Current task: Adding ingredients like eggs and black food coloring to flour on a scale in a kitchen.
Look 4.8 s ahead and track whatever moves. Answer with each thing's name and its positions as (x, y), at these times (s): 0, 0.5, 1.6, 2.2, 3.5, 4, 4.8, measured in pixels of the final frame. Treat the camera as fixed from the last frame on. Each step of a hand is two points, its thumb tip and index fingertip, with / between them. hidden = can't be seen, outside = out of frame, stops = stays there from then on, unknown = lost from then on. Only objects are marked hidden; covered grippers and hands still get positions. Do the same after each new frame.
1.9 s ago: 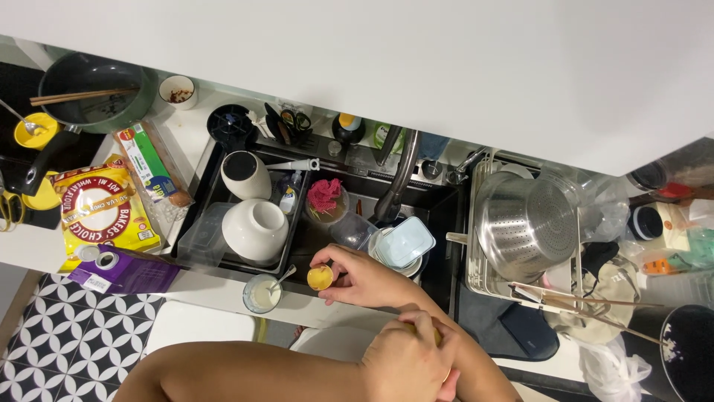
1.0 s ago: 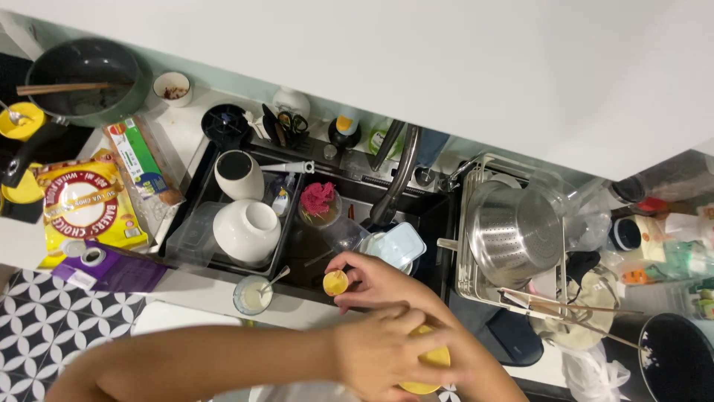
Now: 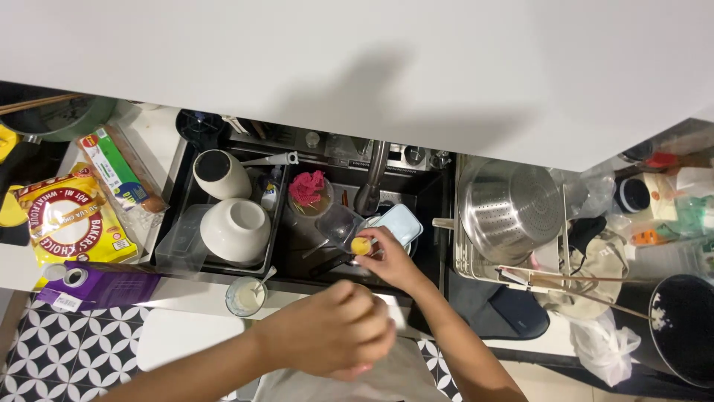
half eggshell: (360, 246) (385, 232) (263, 228) (151, 269) (136, 269) (130, 273) (153, 302)
glass jar of egg whites: (372, 337) (330, 321) (346, 303) (334, 295) (334, 295) (334, 295) (347, 310)
gold jar lid: (376, 332) (333, 315) (345, 300) (337, 295) (337, 295) (337, 295) (344, 317)
left hand: (366, 369)/(386, 330) (341, 331)/(340, 295) (347, 344)/(337, 286) (186, 304)/(170, 302) (185, 277)/(175, 278) (183, 281)/(166, 282) (363, 331)/(355, 292)
right hand: (359, 259)/(360, 236) (382, 241)/(385, 224) (288, 235)/(281, 207) (198, 272)/(181, 257) (176, 281)/(171, 256) (190, 272)/(182, 252) (313, 335)/(323, 289)

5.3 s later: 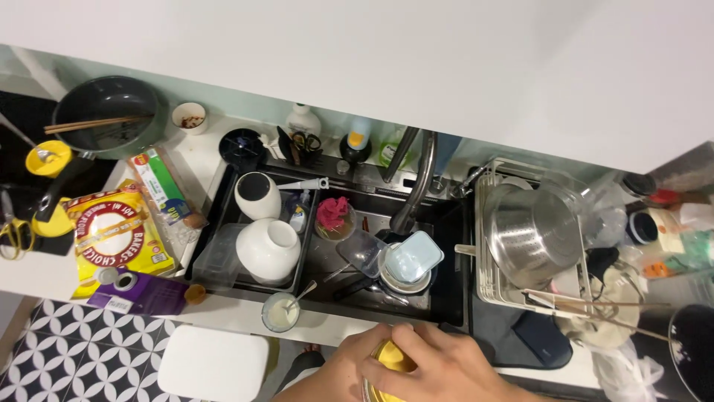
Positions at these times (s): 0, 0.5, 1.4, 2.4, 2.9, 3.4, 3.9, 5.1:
glass jar of egg whites: (375, 377) (371, 385) (377, 322) (406, 300) (411, 300) (412, 318) (416, 304) (401, 320)
gold jar lid: (390, 366) (390, 373) (420, 318) (435, 267) (434, 274) (421, 267) (437, 274) (431, 322)
left hand: (404, 391)/(407, 337) outside/(426, 358) (357, 338)/(400, 293) (442, 318)/(414, 266) (449, 328)/(417, 262) (443, 356)/(431, 250) (451, 324)/(408, 265) (439, 344)/(422, 281)
right hand: (380, 390)/(363, 366) (390, 397)/(364, 387) (411, 361)/(392, 292) (403, 322)/(432, 240) (410, 334)/(435, 233) (430, 335)/(429, 226) (406, 331)/(427, 251) (396, 343)/(413, 278)

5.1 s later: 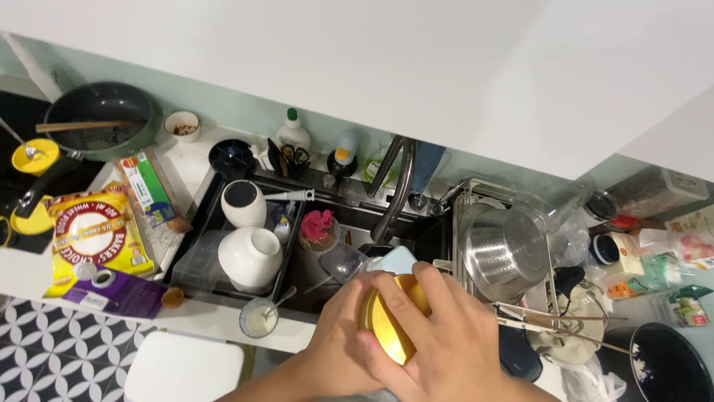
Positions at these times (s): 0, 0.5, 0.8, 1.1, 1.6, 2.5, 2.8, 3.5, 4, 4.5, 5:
half eggshell: (172, 298) (172, 298) (172, 298) (172, 298) (172, 298) (178, 293) (178, 294) (267, 306) (362, 315) (381, 313) (367, 314)
glass jar of egg whites: (374, 318) (354, 361) (351, 328) (346, 332) (341, 331) (356, 332) stops
gold jar lid: (397, 317) (385, 362) (365, 319) (349, 320) (342, 319) (390, 303) (393, 305) (392, 307) (403, 314) (415, 326) (415, 312)
left hand: (407, 341)/(392, 279) outside/(401, 344) (345, 364)/(387, 302) (349, 363)/(364, 313) (350, 354)/(351, 310) (206, 301)/(173, 308) (206, 292)/(175, 307) (282, 331)/(270, 308) (346, 349)/(345, 331) (352, 346)/(351, 332) (348, 344)/(347, 320)
right hand: (363, 336)/(381, 274) outside/(354, 370) (389, 357)/(355, 347) (384, 354)/(341, 349) (363, 351)/(333, 348) (398, 293)/(386, 289) (402, 294)/(388, 291) (404, 297)/(388, 294) (416, 305)/(401, 297) (425, 320)/(413, 309) (405, 322)/(415, 294)

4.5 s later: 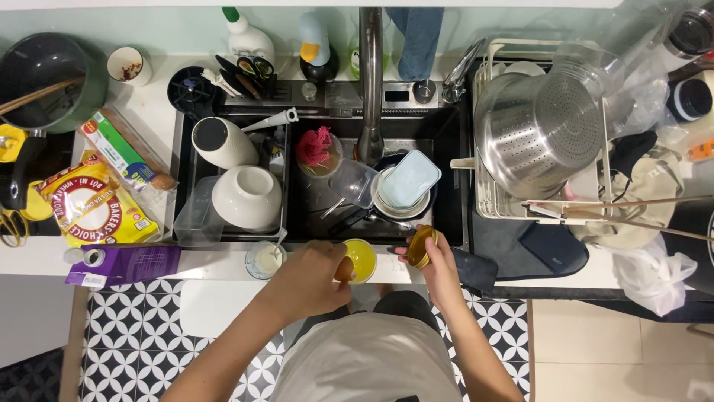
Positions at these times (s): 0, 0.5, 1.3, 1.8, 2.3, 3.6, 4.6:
half eggshell: (344, 269) (324, 274) (134, 298) hidden hidden hidden hidden
glass jar of egg whites: (358, 260) (358, 260) (358, 260) (351, 253) (346, 257) outside outside
gold jar lid: (421, 246) (414, 236) (341, 266) (341, 260) (344, 263) outside outside
white trash bin lid: (223, 307) (223, 307) (215, 305) (219, 316) (208, 310) stops
left hand: (342, 286)/(339, 272) (338, 283)/(334, 259) (186, 290)/(174, 280) (182, 279)/(186, 275) (313, 318)/(306, 290) outside outside
right hand: (430, 239)/(417, 228) (403, 249)/(414, 214) (337, 287)/(332, 238) (336, 279)/(332, 231) (334, 282)/(337, 235) outside outside

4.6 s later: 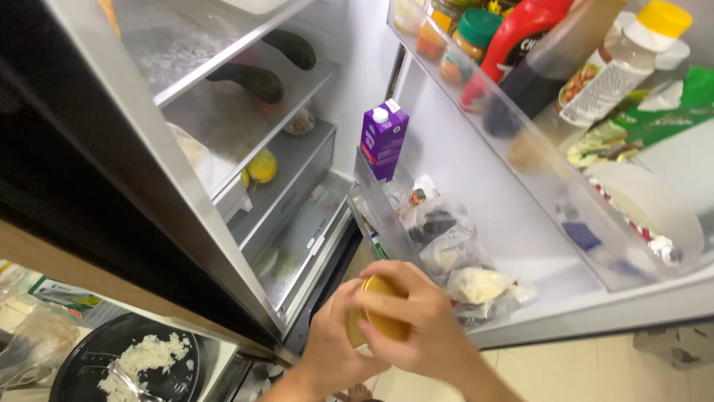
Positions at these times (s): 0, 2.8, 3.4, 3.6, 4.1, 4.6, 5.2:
left hand: (392, 354)/(379, 286) outside outside outside unknown
right hand: (367, 326)/(359, 298) outside outside outside unknown

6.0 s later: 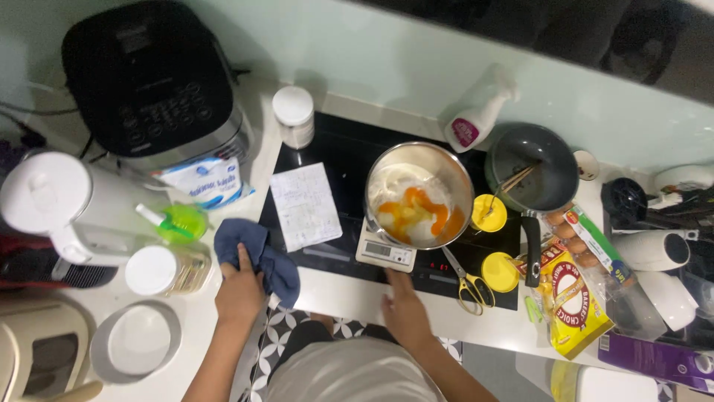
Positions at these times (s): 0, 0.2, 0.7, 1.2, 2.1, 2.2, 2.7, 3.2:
left hand: (262, 274)/(239, 244) (256, 273)/(235, 242) (231, 264)/(205, 243) unknown
right hand: (387, 297)/(389, 265) (402, 299)/(406, 262) (403, 295)/(405, 262) (364, 281)/(345, 265) (302, 269)/(287, 271) (285, 270)/(265, 270) (193, 302)/(151, 307) unknown

